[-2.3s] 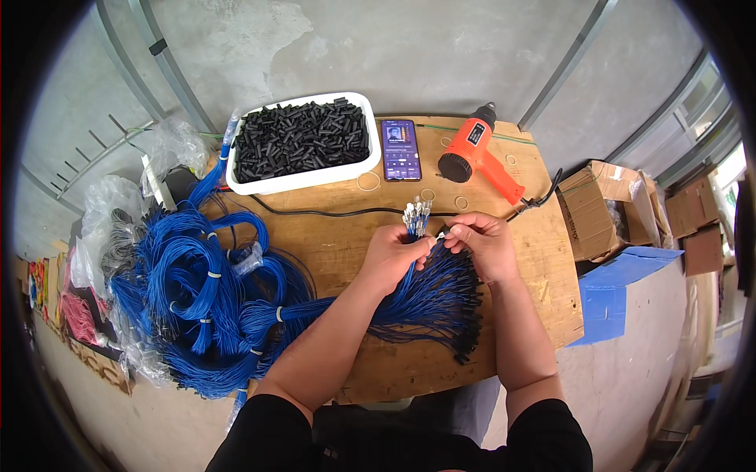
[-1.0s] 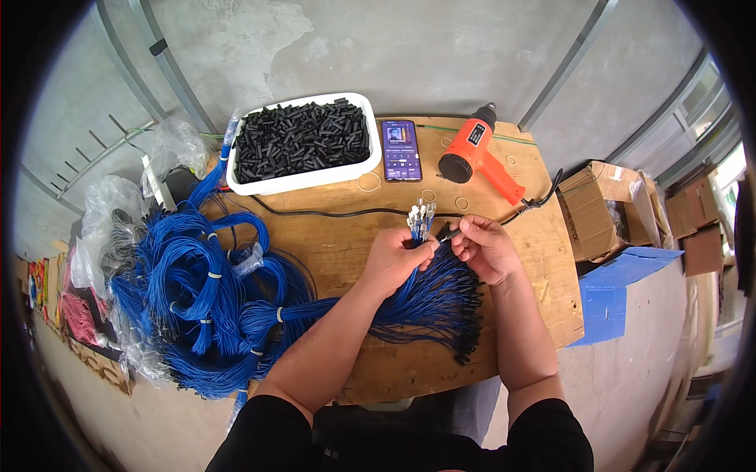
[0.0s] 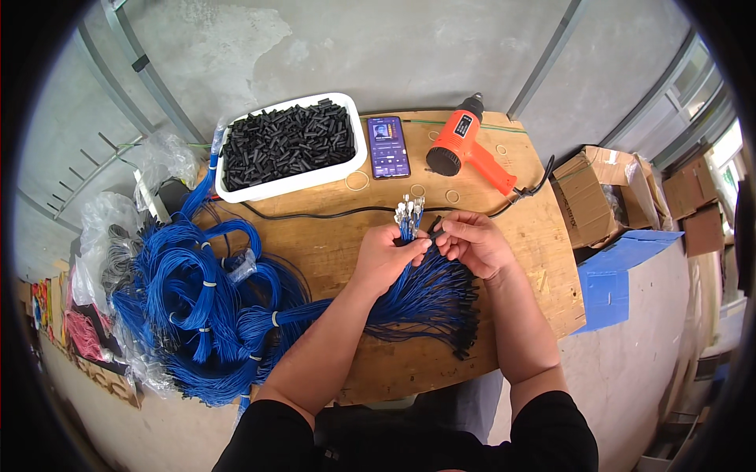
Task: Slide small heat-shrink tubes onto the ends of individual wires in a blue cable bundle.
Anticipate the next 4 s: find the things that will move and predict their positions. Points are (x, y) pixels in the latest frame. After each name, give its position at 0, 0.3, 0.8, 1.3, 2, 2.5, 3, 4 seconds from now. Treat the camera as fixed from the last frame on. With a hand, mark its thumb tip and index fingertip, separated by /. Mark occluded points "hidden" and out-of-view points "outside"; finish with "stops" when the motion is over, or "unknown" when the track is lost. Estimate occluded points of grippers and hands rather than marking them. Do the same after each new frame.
blue wire bundle with metal terminals: (402, 277) (401, 277) (397, 276) (396, 282) (409, 280) (412, 282) (418, 289) (411, 292)
handful of black heat-shrink tubes: hidden hidden hidden hidden hidden hidden (294, 140) (319, 121)
left hand: (427, 243)/(425, 240) (426, 243)/(423, 240) (417, 233)/(421, 233) (415, 237)/(420, 229) (426, 235)/(433, 225) (423, 228)/(426, 222) (420, 215)/(430, 209) (420, 219)/(429, 213)
right hand: (448, 222)/(441, 226) (457, 210)/(450, 218) (435, 248)/(429, 242) (439, 272)/(436, 271) (447, 261)/(442, 248) (298, 155)/(308, 123) (286, 149)/(294, 137) (303, 100)/(313, 114)

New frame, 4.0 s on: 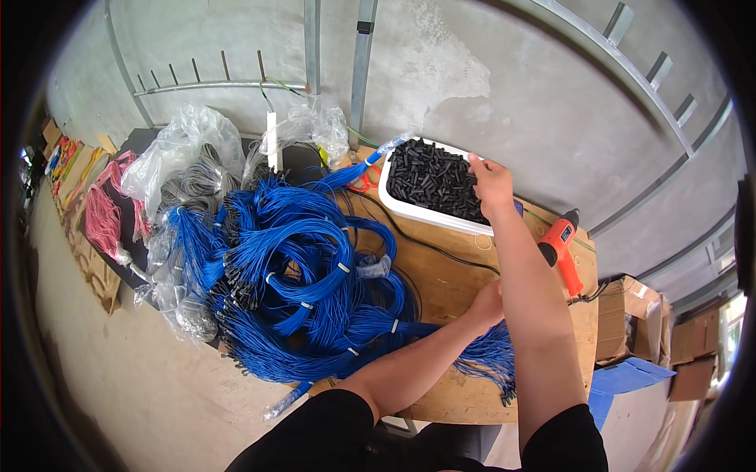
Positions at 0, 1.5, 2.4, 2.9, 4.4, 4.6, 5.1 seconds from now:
handful of black heat-shrink tubes: (476, 179) (546, 311) stops
left hand: (520, 291)/(526, 288) (521, 313)/(518, 305) (516, 315)/(516, 312) (517, 300)/(515, 309) (514, 303)/(511, 300) stops
right hand: (472, 156)/(472, 171) (547, 288)/(540, 290) (538, 297)/(538, 295) (537, 296)/(530, 295) (540, 292)/(535, 294) (534, 296)/(528, 296) (533, 298)/(528, 301)

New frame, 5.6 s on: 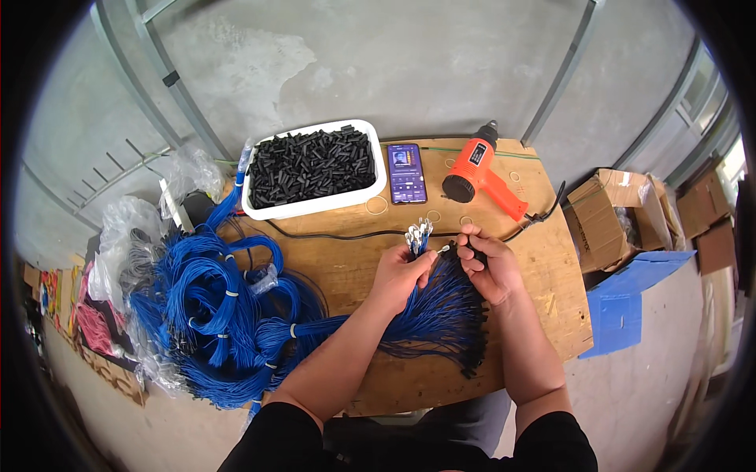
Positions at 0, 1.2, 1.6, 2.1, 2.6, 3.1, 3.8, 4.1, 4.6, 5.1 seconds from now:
handful of black heat-shrink tubes: (477, 254) (489, 247) (490, 247) (499, 240) (493, 244) (491, 250) (480, 245) stops
right hand: (475, 235)/(466, 229) (491, 224)/(482, 224) (492, 225)/(484, 225) (503, 220)/(492, 217) (494, 223)/(487, 218) (488, 226)/(481, 219) (462, 243)/(460, 236) (460, 244)/(457, 239) unknown

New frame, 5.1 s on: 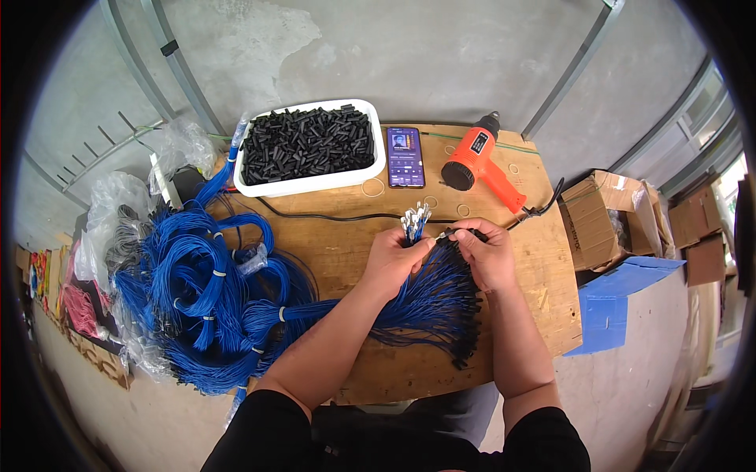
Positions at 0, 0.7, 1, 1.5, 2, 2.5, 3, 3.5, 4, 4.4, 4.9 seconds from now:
handful of black heat-shrink tubes: (478, 235) (481, 234) (477, 245) (475, 252) (486, 246) (489, 245) (478, 237) (482, 238) (481, 236) (485, 235) (491, 238)
left hand: (432, 240)/(428, 242) (433, 241)/(431, 246) (435, 243)/(431, 250) (438, 245)/(436, 252) (438, 244)/(437, 250) (438, 252)/(438, 245) (438, 258)/(437, 251) (434, 247)/(433, 245) stops
right hand: (458, 232)/(455, 225) (461, 230)/(458, 226) (474, 223)/(464, 226) (467, 228)/(460, 232) (476, 221)/(471, 225) (479, 220)/(475, 216) (455, 237)/(452, 233) (484, 215)/(470, 216) (484, 215)/(476, 212) (488, 214)/(474, 213) (497, 212)/(485, 220)

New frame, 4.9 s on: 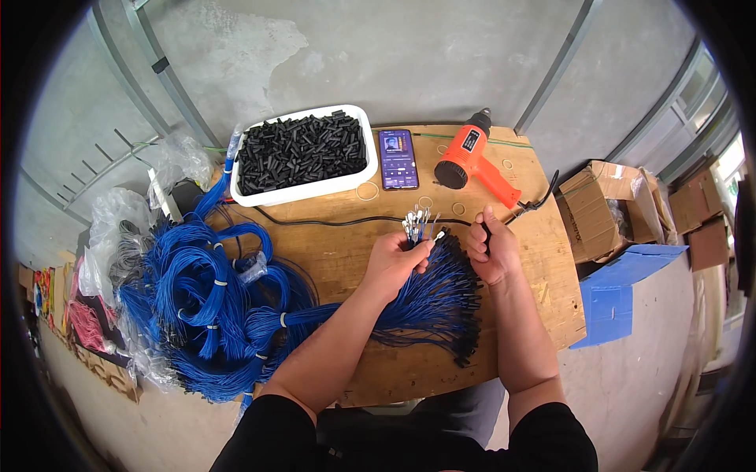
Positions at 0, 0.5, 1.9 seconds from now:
right hand: (491, 208)/(480, 217) (494, 211)/(488, 208) (462, 228)/(460, 221)

